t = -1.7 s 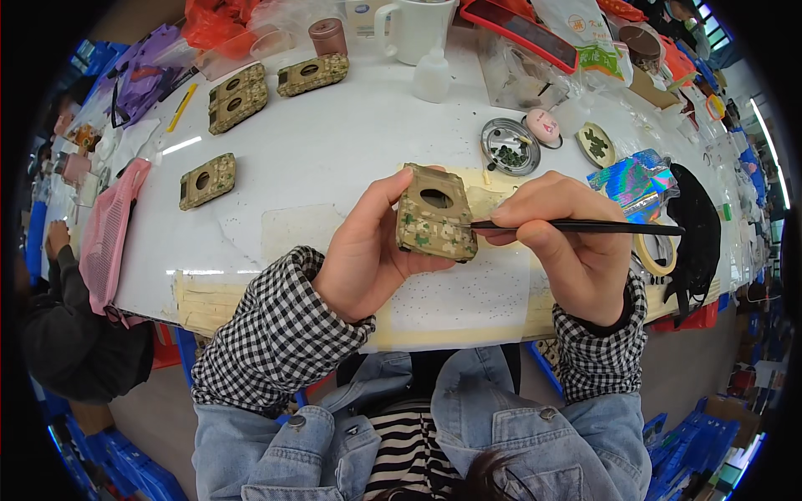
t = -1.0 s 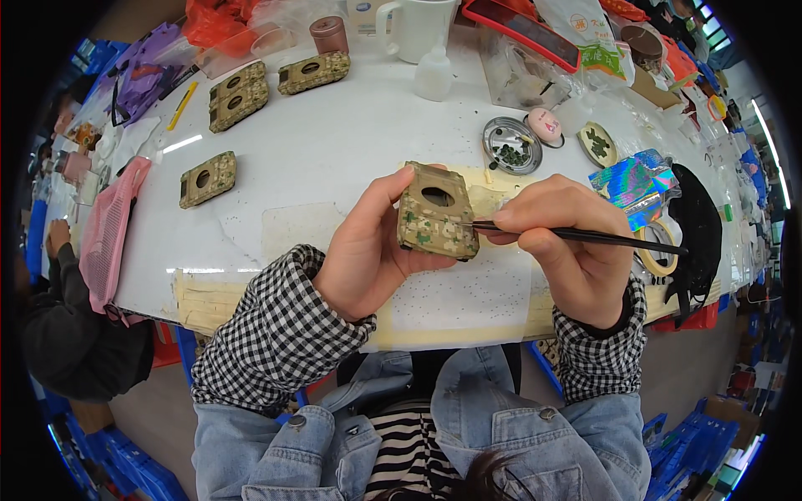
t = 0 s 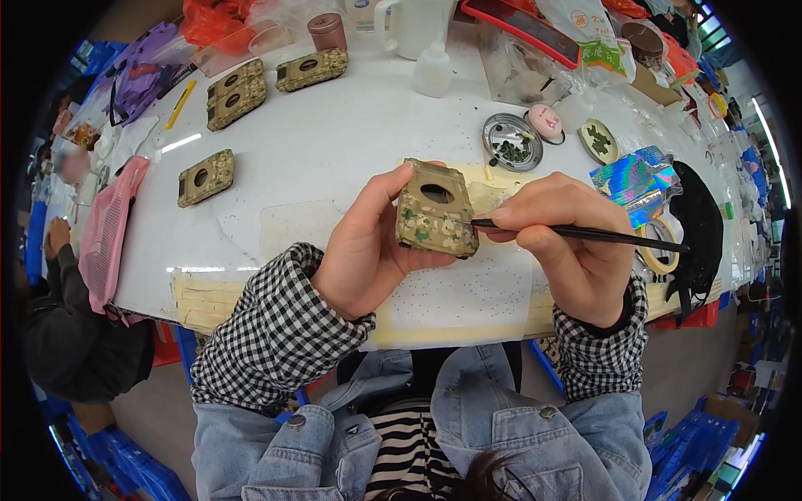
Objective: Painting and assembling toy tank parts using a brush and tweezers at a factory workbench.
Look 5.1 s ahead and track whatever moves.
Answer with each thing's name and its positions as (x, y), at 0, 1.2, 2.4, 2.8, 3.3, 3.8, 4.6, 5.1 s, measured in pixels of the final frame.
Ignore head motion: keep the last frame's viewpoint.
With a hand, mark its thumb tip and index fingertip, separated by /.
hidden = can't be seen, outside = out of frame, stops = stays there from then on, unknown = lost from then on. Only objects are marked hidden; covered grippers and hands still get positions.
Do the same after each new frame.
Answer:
camouflage toy tank hull: (436, 210) (428, 207) (416, 216) (417, 220) (417, 219) (399, 204) (384, 190) (384, 194)
black tweezers: (581, 233) (613, 232) (555, 221) (546, 224) (545, 224) (569, 220) (528, 267) (522, 269)
small pale applicator stick: hidden hidden (494, 204) (485, 209) (487, 207) (520, 204) stops
left hand: (399, 165)/(447, 177) (389, 167)/(441, 170) (393, 169)/(457, 188) (399, 171)/(456, 193) (389, 171)/(454, 191) (376, 163)/(439, 166) (355, 151)/(427, 159) (355, 153)/(427, 160)
right hand: (508, 237)/(506, 214) (579, 227)/(564, 196) (501, 199)/(502, 194) (491, 203)/(490, 201) (496, 200)/(493, 199) (538, 190)/(548, 183) (497, 272)/(487, 269) (493, 274)/(482, 272)

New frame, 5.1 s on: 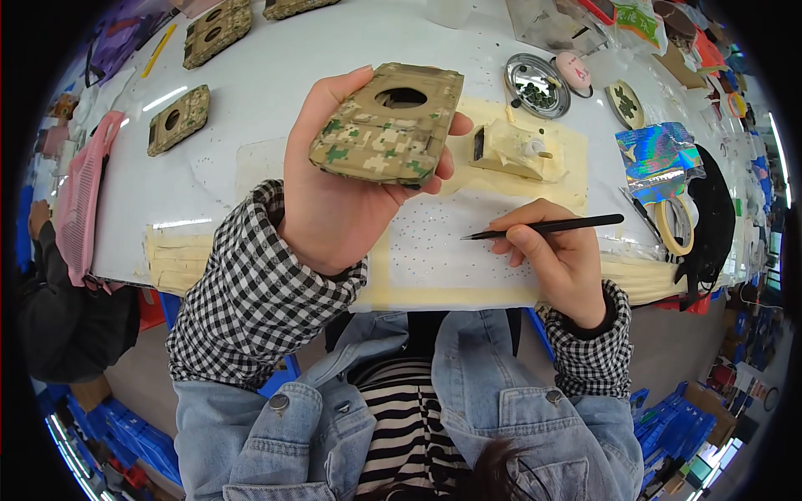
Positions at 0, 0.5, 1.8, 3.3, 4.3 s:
camouflage toy tank hull: (390, 124) (392, 124) (398, 128) (425, 162) (424, 155)
black tweezers: (545, 228) (546, 228) (602, 195) (608, 65) (644, 147)
left hand: (356, 72)/(446, 87) (346, 69)/(443, 88) (361, 80)/(451, 91) (397, 94)/(472, 136) (395, 94)/(474, 138)
right hand: (512, 230)/(498, 227) (512, 230)/(500, 227) (578, 187)/(552, 185) (501, 124)/(502, 114) (549, 154)/(527, 126)

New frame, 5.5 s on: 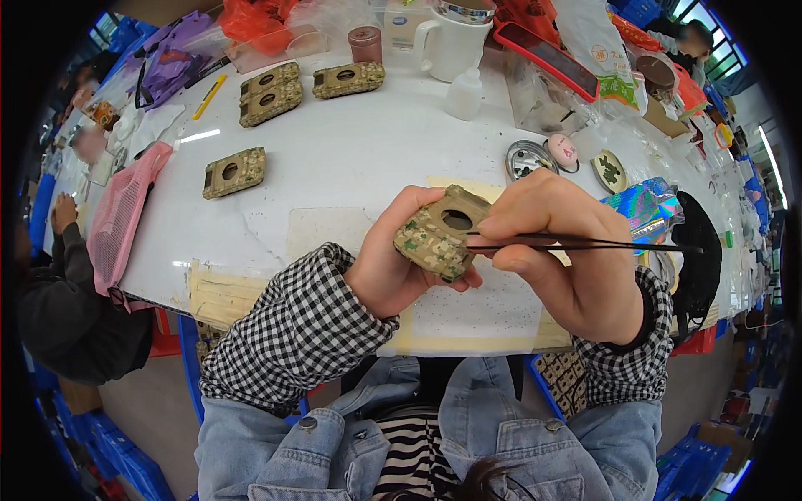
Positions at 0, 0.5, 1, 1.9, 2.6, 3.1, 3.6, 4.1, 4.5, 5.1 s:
camouflage toy tank hull: (444, 233) (443, 233) (444, 234) (446, 228) (445, 229) (445, 228) (448, 230) (444, 239) (455, 228) (476, 261)
black tweezers: (584, 244) (582, 248) (582, 250) (580, 253) (576, 255) (576, 253) (579, 251) (602, 189) (601, 193) (585, 203)
left hand: (428, 184)/(480, 216) (427, 184)/(480, 218) (424, 182)/(480, 216) (425, 183)/(480, 214) (424, 183)/(479, 215) (424, 183)/(480, 215) (423, 182)/(481, 215) (413, 172)/(488, 181) (433, 175)/(451, 149) (470, 221)/(492, 233)

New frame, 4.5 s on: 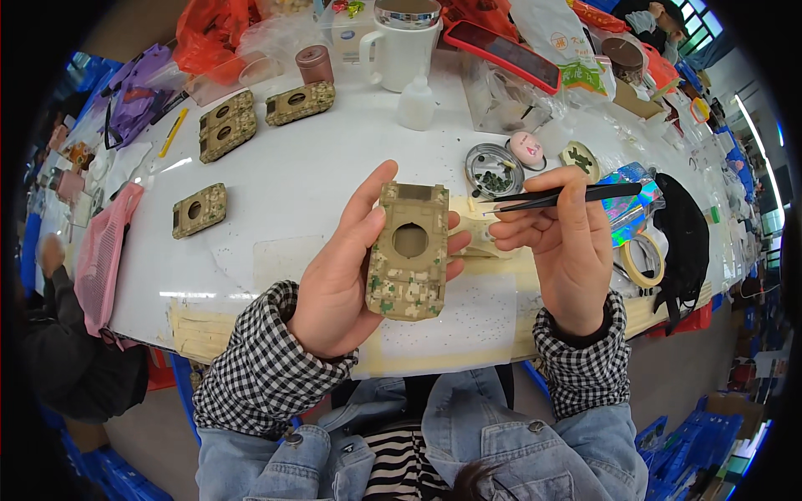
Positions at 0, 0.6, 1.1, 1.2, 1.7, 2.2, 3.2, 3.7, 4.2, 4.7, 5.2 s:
camouflage toy tank hull: (409, 250) (430, 285) (425, 278) (421, 279) (420, 277) (424, 283) (418, 279) (419, 278) (418, 279) (419, 278) (424, 285)
black tweezers: (563, 197) (544, 210) (515, 315) (496, 316) (513, 311) (537, 226) (500, 314) (499, 312) (499, 313) (540, 278) (543, 229)
left hand: (376, 201)/(400, 167) (419, 245)/(446, 252) (425, 246)/(444, 247) (423, 247)/(441, 248) (419, 249)/(438, 246) (425, 252)/(447, 256) (409, 245)/(447, 229) (410, 244)/(449, 229) (413, 246)/(448, 231) (415, 245)/(449, 235) (423, 254)/(450, 248)
right hand: (577, 183)/(525, 184) (552, 199)/(507, 202) (459, 308)/(471, 258) (448, 312)/(459, 265) (458, 313)/(467, 261) (530, 226)/(499, 214) (459, 298)/(467, 274) (460, 295)/(465, 274) (460, 297)/(466, 272) (500, 288)/(502, 248) (537, 226)/(504, 221)

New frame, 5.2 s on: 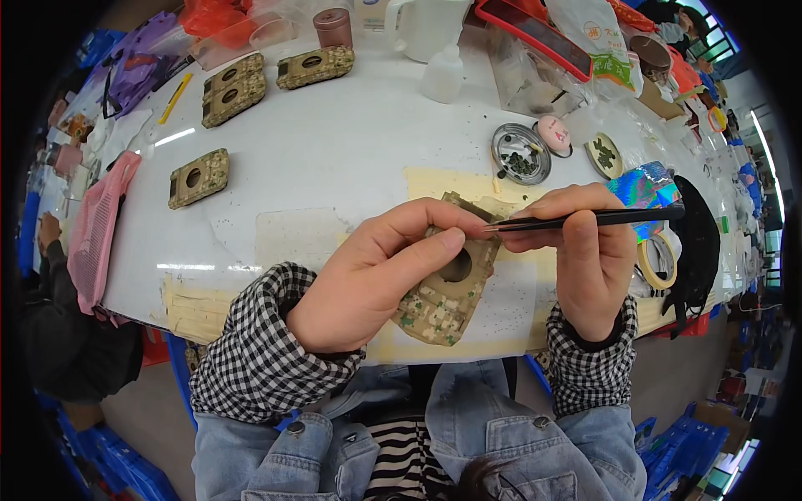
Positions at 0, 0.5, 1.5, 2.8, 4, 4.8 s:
black tweezers: (584, 219) (584, 223) (542, 319) (574, 237) (562, 214) (550, 209)
right hand: (579, 216)/(542, 206) (571, 218)/(536, 211) (488, 320)/(505, 279) (562, 232)/(528, 219) (575, 193)/(527, 211) (566, 182)/(514, 208)

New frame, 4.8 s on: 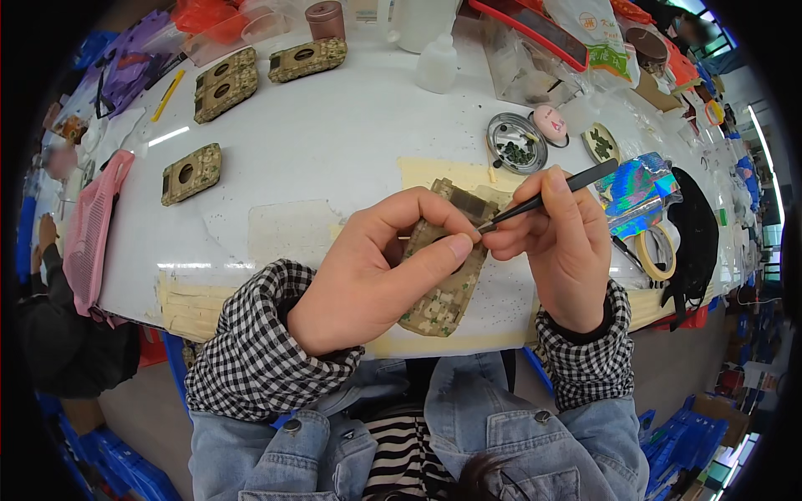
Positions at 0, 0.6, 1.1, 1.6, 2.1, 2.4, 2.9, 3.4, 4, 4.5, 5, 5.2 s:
camouflage toy tank hull: (447, 258) (447, 256) (447, 256) (448, 256) (445, 254) (443, 250) (440, 249) (441, 250) (436, 317) (436, 320) (437, 317) (438, 303)
black tweezers: (548, 197) (552, 202) (550, 202) (550, 202) (555, 206) (569, 221) (573, 231) (573, 225) (556, 228) (549, 231) (545, 225) (551, 217)
left hand: (459, 245)/(460, 242) (459, 250)/(455, 242) (462, 249)/(457, 243) (457, 248)/(453, 243) (457, 235)/(454, 240) (443, 214)/(452, 227) (438, 209)/(455, 222) (438, 209)/(453, 229) (445, 203)/(461, 317) (444, 207)/(461, 315) (437, 203)/(459, 312) (431, 194)/(464, 295)
right hand: (564, 170)/(511, 197) (562, 180)/(512, 204) (561, 176)/(511, 204) (563, 176)/(508, 204) (563, 182)/(515, 204) (570, 215)/(527, 200) (560, 231)/(526, 202) (577, 222)/(528, 201) (540, 238)/(512, 256) (528, 246)/(504, 270) (528, 237)/(504, 264) (542, 219)/(511, 246)

